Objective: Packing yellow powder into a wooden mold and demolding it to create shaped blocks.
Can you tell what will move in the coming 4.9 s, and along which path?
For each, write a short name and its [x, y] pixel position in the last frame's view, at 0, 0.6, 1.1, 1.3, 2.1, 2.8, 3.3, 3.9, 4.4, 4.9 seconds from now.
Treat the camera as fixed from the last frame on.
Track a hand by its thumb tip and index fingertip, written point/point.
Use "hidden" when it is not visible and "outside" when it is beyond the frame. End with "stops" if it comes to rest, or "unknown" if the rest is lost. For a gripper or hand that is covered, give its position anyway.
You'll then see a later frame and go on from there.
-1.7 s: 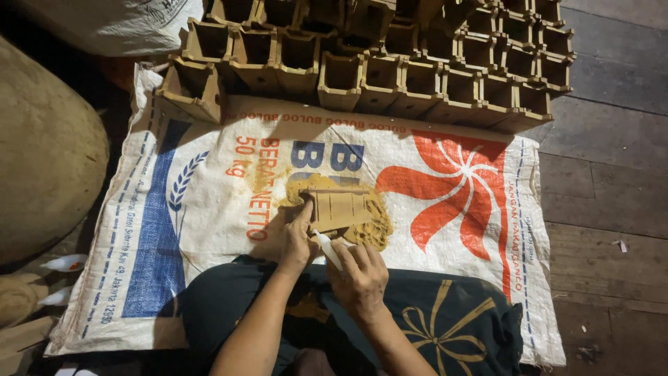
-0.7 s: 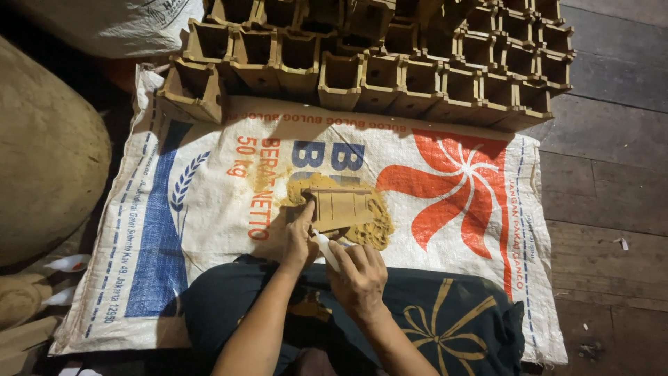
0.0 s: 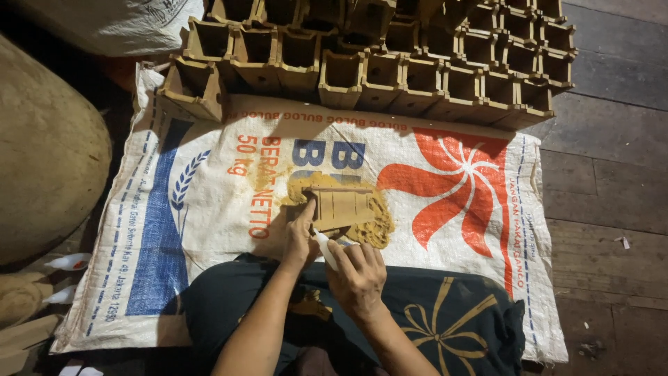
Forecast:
small white glue bottle: [326, 249] [327, 251] [329, 249] [330, 248] [341, 244] [351, 242] [362, 240] [371, 239] [377, 238] [388, 234]
left hand: [313, 221]/[312, 201] [316, 222]/[313, 202] [326, 225]/[314, 201] [321, 228]/[313, 200] [322, 229]/[310, 200] [341, 232]/[321, 203] [332, 229]/[315, 199] [331, 230]/[315, 198] [327, 231]/[311, 198] [337, 231]/[314, 197]
right hand: [332, 255]/[331, 240] [332, 254]/[332, 240] [334, 251]/[334, 239] [334, 250]/[335, 239] [340, 247]/[346, 237] [351, 244]/[356, 235] [361, 242]/[366, 232] [372, 242]/[375, 231] [377, 239]/[381, 229] [387, 235]/[390, 229]

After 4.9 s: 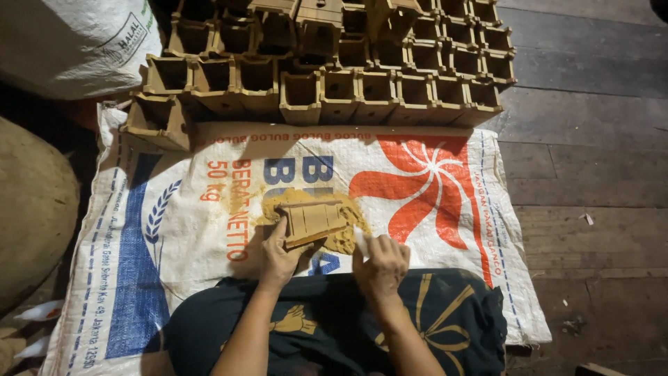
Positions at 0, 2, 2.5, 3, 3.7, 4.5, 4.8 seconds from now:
grooved wooden box mold: [314, 222] [319, 238] [285, 233] [312, 239] [322, 240] stops
small white glue bottle: [362, 243] [407, 224] stops
left hand: [314, 246]/[289, 215] [289, 252]/[293, 243] [276, 240]/[272, 238] [319, 254]/[296, 243] [319, 258]/[304, 252] [324, 263]/[312, 248] [326, 261]/[313, 247]
right hand: [363, 244]/[364, 238] [350, 228]/[344, 242] [358, 235]/[358, 221] [358, 229]/[359, 226] [349, 236]/[357, 227] [345, 243]/[354, 230] [348, 236]/[352, 226]

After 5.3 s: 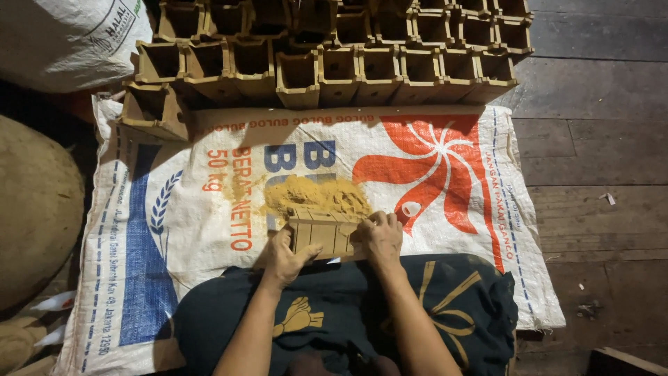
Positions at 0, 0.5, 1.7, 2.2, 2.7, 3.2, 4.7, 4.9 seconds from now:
left hand: [325, 250]/[309, 242] [325, 251]/[310, 243] [330, 251]/[313, 240] [330, 248]/[312, 237] [332, 249]/[313, 240] [337, 253]/[321, 238] [340, 252]/[321, 238] [332, 250]/[316, 238]
right hand: [359, 228]/[361, 229] [342, 232]/[349, 224] [340, 226]/[347, 219] [363, 220]/[362, 212] [346, 226]/[349, 220] [344, 215]/[347, 209] [341, 221]/[347, 208] [365, 214]/[365, 209]

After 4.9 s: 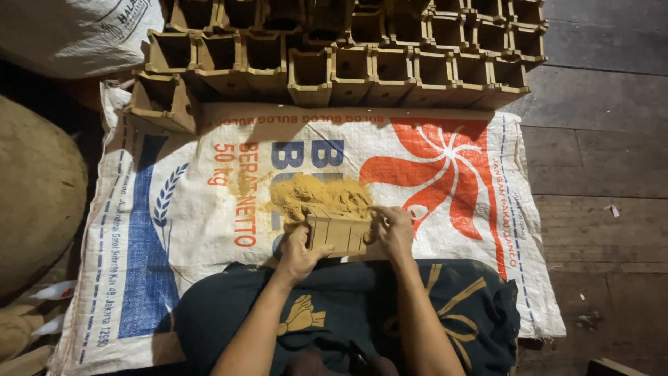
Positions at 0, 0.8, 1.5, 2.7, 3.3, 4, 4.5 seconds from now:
left hand: [339, 248]/[322, 236] [333, 250]/[319, 242] [331, 244]/[315, 233] [335, 242]/[320, 231] [328, 243]/[319, 232] [323, 224]/[318, 219] [332, 238]/[318, 219]
right hand: [373, 214]/[373, 209] [337, 223]/[340, 221] [369, 220]/[369, 216] [369, 203]/[369, 196] [341, 211]/[347, 210] [304, 248]/[304, 215] [303, 249]/[302, 216]

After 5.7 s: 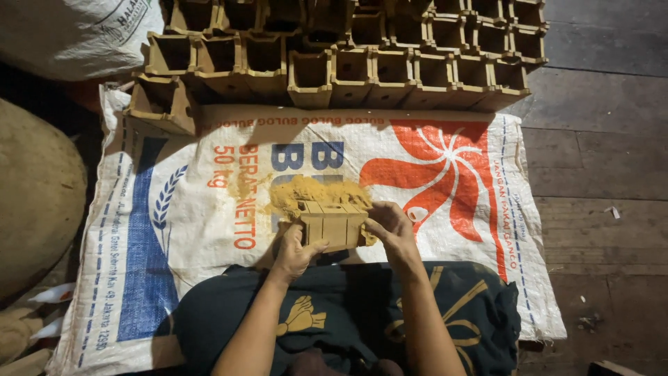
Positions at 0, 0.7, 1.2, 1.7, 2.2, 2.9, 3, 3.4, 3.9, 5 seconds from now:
right hand: [359, 225]/[371, 204] [369, 226]/[369, 223] [349, 227]/[355, 220] [363, 213]/[366, 204] [375, 213]/[377, 215] [350, 207]/[351, 201] [368, 205]/[367, 203] [372, 220]/[373, 219] [369, 204]/[370, 202] [354, 210]/[359, 205]

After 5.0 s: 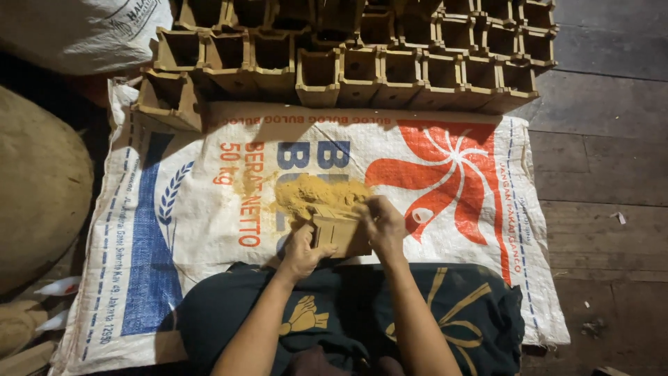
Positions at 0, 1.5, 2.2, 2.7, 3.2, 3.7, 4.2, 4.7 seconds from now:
right hand: [360, 211]/[365, 205] [366, 231]/[370, 229] [360, 221]/[363, 214] [370, 207]/[371, 203] [378, 214]/[383, 215] [356, 220]/[366, 205] [373, 225]/[377, 224] [347, 212]/[349, 208]

